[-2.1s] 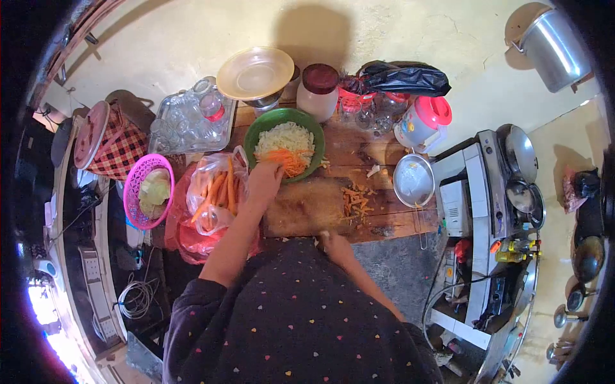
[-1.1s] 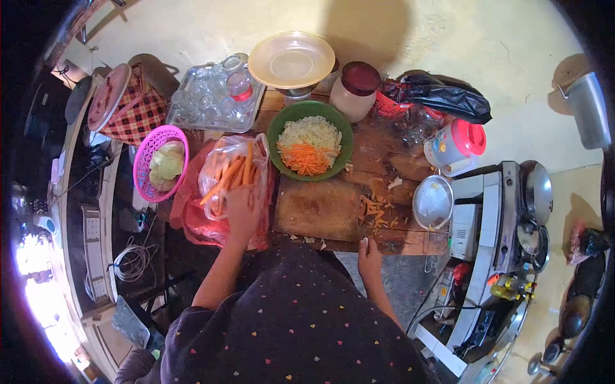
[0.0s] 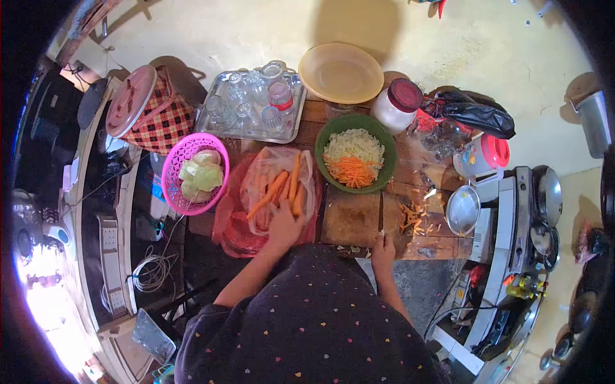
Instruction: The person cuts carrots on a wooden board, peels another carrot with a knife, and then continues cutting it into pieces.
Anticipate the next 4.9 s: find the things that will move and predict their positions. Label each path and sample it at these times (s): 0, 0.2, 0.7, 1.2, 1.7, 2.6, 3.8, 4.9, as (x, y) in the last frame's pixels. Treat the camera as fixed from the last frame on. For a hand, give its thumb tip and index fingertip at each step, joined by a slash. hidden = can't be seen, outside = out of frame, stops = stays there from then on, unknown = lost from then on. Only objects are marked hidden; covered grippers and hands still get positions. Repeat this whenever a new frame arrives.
kitchen knife: (381, 217) (388, 221) (381, 220) (391, 222) (397, 224) (400, 234) (396, 239) (394, 231)
thick carrot: (299, 201) (299, 201) (305, 202) (298, 206) (279, 206) (387, 224) (378, 222) (376, 215)
left hand: (299, 213)/(289, 204) (286, 212)/(282, 213) (316, 218)/(310, 211) (293, 215)/(288, 211) (267, 211)/(268, 209) (375, 230)/(379, 218) (372, 228)/(386, 221) (361, 225)/(362, 215)
right hand: (380, 234)/(379, 238) (384, 239)/(381, 243) (379, 239)/(375, 245) (391, 240)/(387, 245) (398, 243)/(393, 245) (401, 251)/(402, 252) (397, 256)/(400, 258) (393, 250)/(397, 251)

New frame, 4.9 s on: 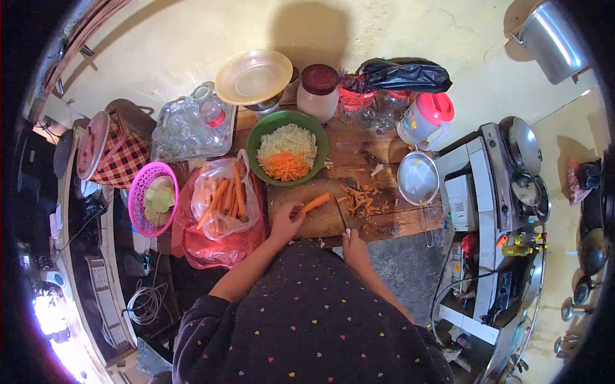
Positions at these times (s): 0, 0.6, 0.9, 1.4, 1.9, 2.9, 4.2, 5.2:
kitchen knife: (341, 215) (336, 219) (335, 217) (335, 217) (335, 216) (331, 211) (330, 210) (320, 218)
left hand: (303, 215)/(301, 205) (310, 215)/(316, 203) (314, 213)/(316, 203) (312, 212)/(314, 202) (312, 212)/(314, 202) (312, 212)/(314, 202) (312, 212)/(312, 203) (307, 212)/(304, 204)
right hand: (345, 235)/(351, 234) (340, 236)/(347, 237) (337, 237)/(345, 236) (338, 236)/(345, 236) (338, 234)/(344, 234) (334, 230)/(340, 230) (331, 227)/(339, 228) (327, 232)/(334, 233)

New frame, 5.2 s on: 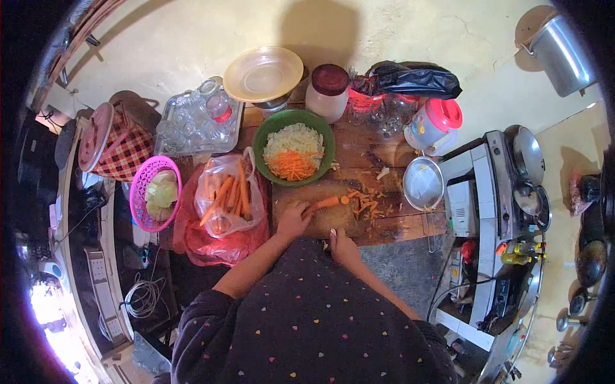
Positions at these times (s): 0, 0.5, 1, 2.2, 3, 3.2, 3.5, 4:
kitchen knife: (325, 220) (323, 220) (324, 219) (322, 215) (325, 219) (330, 219) (345, 214) (355, 207)
thick carrot: (326, 203) (324, 201) (325, 200) (327, 199) (329, 201) (329, 201) (330, 200) (311, 198)
thin carrot end piece: hidden hidden hidden hidden (302, 205) (303, 208) (306, 215) (312, 228)
left hand: (312, 213)/(309, 204) (311, 212)/(308, 208) (311, 211)/(309, 206) (314, 211)/(310, 209) (304, 208)/(300, 203) (302, 213)/(300, 201) (327, 210)/(330, 198) (307, 192)/(315, 193)
right hand: (332, 234)/(338, 235) (330, 237)/(338, 231) (332, 236)/(338, 235) (327, 230)/(334, 230) (331, 237)/(338, 237) (334, 237)/(341, 236) (344, 233)/(349, 237) (351, 232)/(355, 228)

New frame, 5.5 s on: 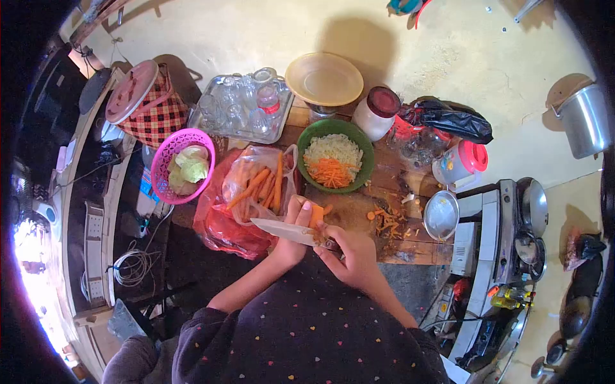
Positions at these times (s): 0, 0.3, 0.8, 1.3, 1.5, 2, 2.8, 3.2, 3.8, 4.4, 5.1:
kitchen knife: (288, 231) (288, 232) (340, 229) (367, 230) (369, 229) (366, 211) (380, 227) (382, 228) (385, 214) (389, 229) (380, 231)
thick carrot: (315, 216) (316, 218) (361, 215) (381, 217) (378, 217) (378, 231) (395, 223) (396, 224) (392, 242) (384, 223) (384, 224)
left hand: (306, 206)/(311, 209) (305, 208)/(312, 214) (352, 207)/(357, 215) (375, 210)/(379, 215) (370, 208)/(375, 212) (376, 213)/(378, 216) (393, 209)/(394, 217) (393, 215)/(392, 222) (393, 225)/(396, 219) (378, 210)/(389, 220) (377, 212)/(391, 216)
right hand: (318, 250)/(323, 224) (318, 252)/(325, 231) (368, 245)/(372, 220) (391, 243)/(391, 222) (395, 238)/(396, 205) (391, 232)/(391, 204) (404, 244)/(411, 216) (404, 245)/(410, 219) (405, 236)/(409, 218) (409, 245)/(412, 217) (401, 244)/(408, 217)

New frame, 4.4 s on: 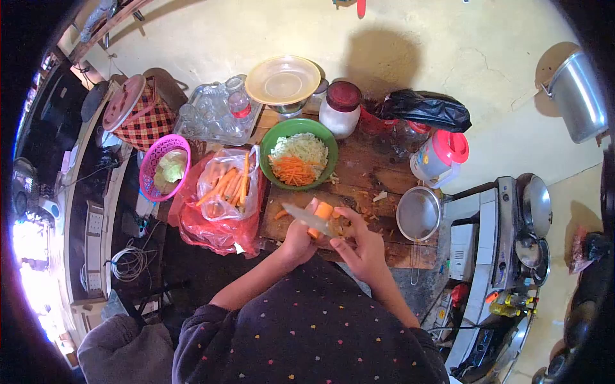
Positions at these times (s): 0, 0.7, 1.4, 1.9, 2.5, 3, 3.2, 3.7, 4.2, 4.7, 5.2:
kitchen knife: (311, 221) (302, 223) (305, 217) (308, 204) (308, 200) (310, 199) (333, 181) (308, 208) (299, 215) (304, 207) (328, 184)
left hand: (311, 202)/(325, 214) (312, 205)/(329, 210) (315, 204)/(330, 209) (315, 209)/(321, 202) (315, 205)/(327, 209) (316, 207)/(331, 210) (312, 201)/(329, 210) (313, 203)/(328, 213) (308, 205)/(318, 206) (311, 211)/(323, 205) (311, 196)/(328, 202)
right hand: (333, 239)/(343, 210) (325, 239)/(339, 210) (329, 235)/(341, 207) (329, 224)/(338, 202) (329, 220)/(339, 201) (331, 219)/(337, 204) (348, 205)/(353, 196) (331, 228)/(342, 196) (322, 232)/(338, 197) (326, 224)/(336, 195) (343, 206)/(350, 194)

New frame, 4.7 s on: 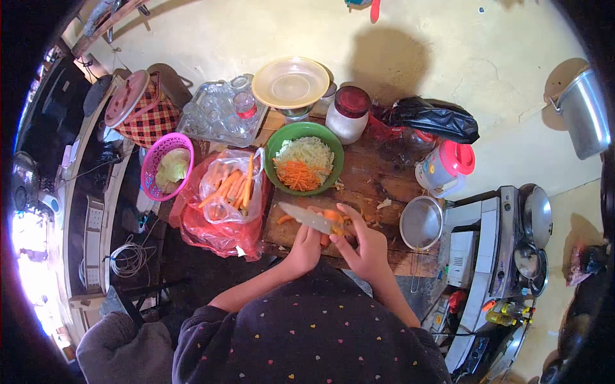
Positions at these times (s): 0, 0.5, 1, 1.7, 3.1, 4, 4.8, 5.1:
kitchen knife: (311, 219) (336, 195) (303, 228) (314, 213) (320, 209) (305, 226) (307, 217) (315, 210)
left hand: (318, 222)/(329, 215) (318, 207)/(335, 213) (315, 203)/(333, 210) (321, 219)/(336, 220) (321, 217)/(335, 220) (317, 218)/(331, 213) (312, 215)/(326, 214) (317, 216)/(330, 216)
right hand: (333, 237)/(343, 208) (350, 219)/(357, 206) (329, 242)/(342, 203) (336, 238)/(349, 210) (337, 236)/(351, 209) (328, 244)/(343, 210) (330, 239)/(338, 214) (337, 232)/(343, 213)

